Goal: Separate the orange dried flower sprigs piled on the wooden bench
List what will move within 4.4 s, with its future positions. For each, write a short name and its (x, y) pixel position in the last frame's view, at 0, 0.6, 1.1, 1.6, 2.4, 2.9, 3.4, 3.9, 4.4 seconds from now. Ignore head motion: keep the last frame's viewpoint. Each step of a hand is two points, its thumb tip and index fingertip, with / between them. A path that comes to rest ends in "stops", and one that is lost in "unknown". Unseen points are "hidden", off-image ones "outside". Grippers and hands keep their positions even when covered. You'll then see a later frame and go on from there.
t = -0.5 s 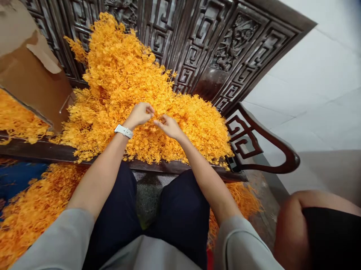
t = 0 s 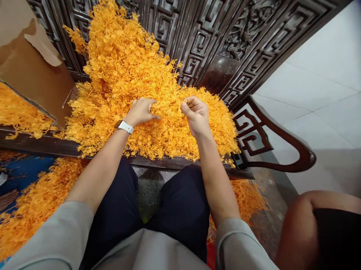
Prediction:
orange dried flower sprig: (171, 111) (256, 101) (230, 122) (210, 120) (199, 115) (208, 121) (207, 122) (196, 112) (199, 120)
left hand: (160, 119)/(157, 103) (174, 115)/(176, 89) (212, 124)/(211, 106) (203, 117)/(200, 120) (200, 109)/(190, 120) (210, 120)/(195, 130) (212, 118)/(197, 130) (199, 108)/(191, 116) (202, 120)/(194, 126)
right hand: (179, 102)/(182, 107) (259, 103)/(261, 106) (235, 127)/(232, 116) (224, 112)/(222, 115) (228, 104)/(216, 103) (227, 99)/(218, 115) (224, 109)/(225, 113) (205, 111)/(196, 119) (215, 113)/(226, 106)

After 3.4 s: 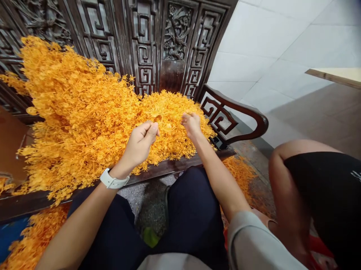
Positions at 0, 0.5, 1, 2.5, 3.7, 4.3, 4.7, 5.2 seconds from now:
orange dried flower sprig: (160, 126) (152, 119) (158, 125) (154, 127) (156, 119) (154, 122) (122, 120) (146, 115)
left hand: (160, 122)/(156, 135) (152, 115)/(150, 123) (159, 124)/(157, 131) (149, 129)/(153, 133) (155, 114)/(154, 124) (158, 115)/(153, 124) (121, 103)/(122, 112) (147, 107)/(145, 110)
right hand: (183, 106)/(186, 108) (156, 117)/(157, 125) (176, 111)/(184, 102) (211, 106)/(200, 125) (156, 120)/(158, 123) (158, 122)/(161, 129) (165, 134)/(166, 134) (148, 123)/(150, 124)

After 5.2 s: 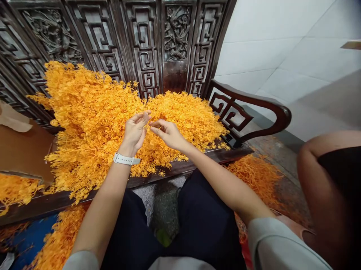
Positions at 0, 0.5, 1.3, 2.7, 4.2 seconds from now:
orange dried flower sprig: (148, 121) (160, 118) (125, 115) (158, 117) (130, 112)
left hand: (148, 113)/(147, 115) (161, 115)/(158, 117) (125, 105)/(121, 109) (154, 107)/(153, 117) (123, 103)/(127, 108)
right hand: (151, 128)/(153, 129) (160, 116)/(159, 121) (171, 128)/(161, 118) (164, 113)/(169, 122) (171, 117)/(177, 107)

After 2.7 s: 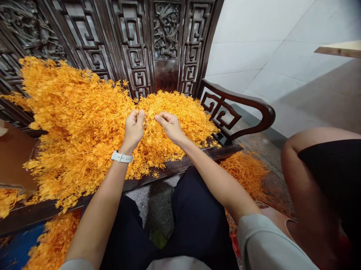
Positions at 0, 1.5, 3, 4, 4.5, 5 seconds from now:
orange dried flower sprig: (148, 118) (118, 113) (127, 121) (133, 134) (122, 115) (137, 121)
left hand: (143, 108)/(143, 118) (111, 103)/(115, 109) (115, 110)/(123, 112) (151, 114)/(151, 121) (132, 95)/(135, 104) (139, 113)/(139, 119)
right hand: (154, 113)/(160, 123) (162, 117)/(168, 107) (141, 128)/(144, 130) (134, 123)/(132, 118) (141, 125)/(143, 122) (141, 109)/(144, 118)

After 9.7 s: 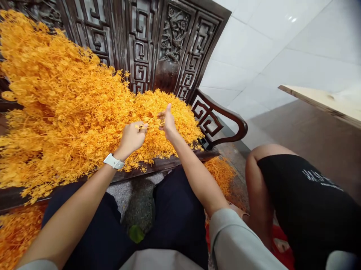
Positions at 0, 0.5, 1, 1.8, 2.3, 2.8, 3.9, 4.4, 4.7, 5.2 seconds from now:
orange dried flower sprig: (148, 126) (158, 140) (153, 142) (146, 130) (138, 127) (140, 122) hidden hidden hidden hidden
orange dried flower sprig: hidden hidden hidden hidden hidden hidden hidden hidden (140, 110) (157, 105)
left hand: (147, 127)/(143, 135) (151, 139)/(153, 143) (143, 137)/(149, 137) (144, 126)/(141, 131) (147, 125)/(139, 134) (134, 109)/(146, 110) (119, 109)/(116, 106) (128, 116)/(124, 109) (136, 116)/(133, 108) (140, 120)/(137, 119)
right hand: (170, 103)/(161, 117) (186, 102)/(180, 111) (154, 108)/(163, 122) (170, 104)/(165, 117) (195, 95)/(188, 106) (163, 103)/(152, 113) unknown

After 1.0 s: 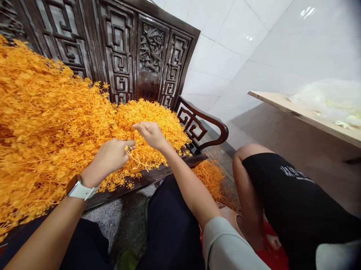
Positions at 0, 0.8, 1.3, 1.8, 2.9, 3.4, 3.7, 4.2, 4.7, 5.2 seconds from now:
orange dried flower sprig: (137, 156) (127, 145) (115, 144) (118, 137) hidden hidden hidden hidden hidden hidden
orange dried flower sprig: hidden hidden hidden hidden hidden hidden (121, 122) (138, 116) (153, 133) (145, 131)
left hand: (125, 152)/(132, 151) (124, 140)/(121, 146) (124, 141)/(116, 151) (109, 124)/(124, 124) (94, 124)/(90, 121) (108, 129)/(102, 122) (116, 130)/(112, 121) (121, 133)/(118, 132) (128, 128)/(131, 132) (144, 142)/(140, 152)
right hand: (133, 121)/(144, 134) (149, 116)/(147, 128) (175, 104)/(170, 115) (142, 115)/(133, 125) unknown

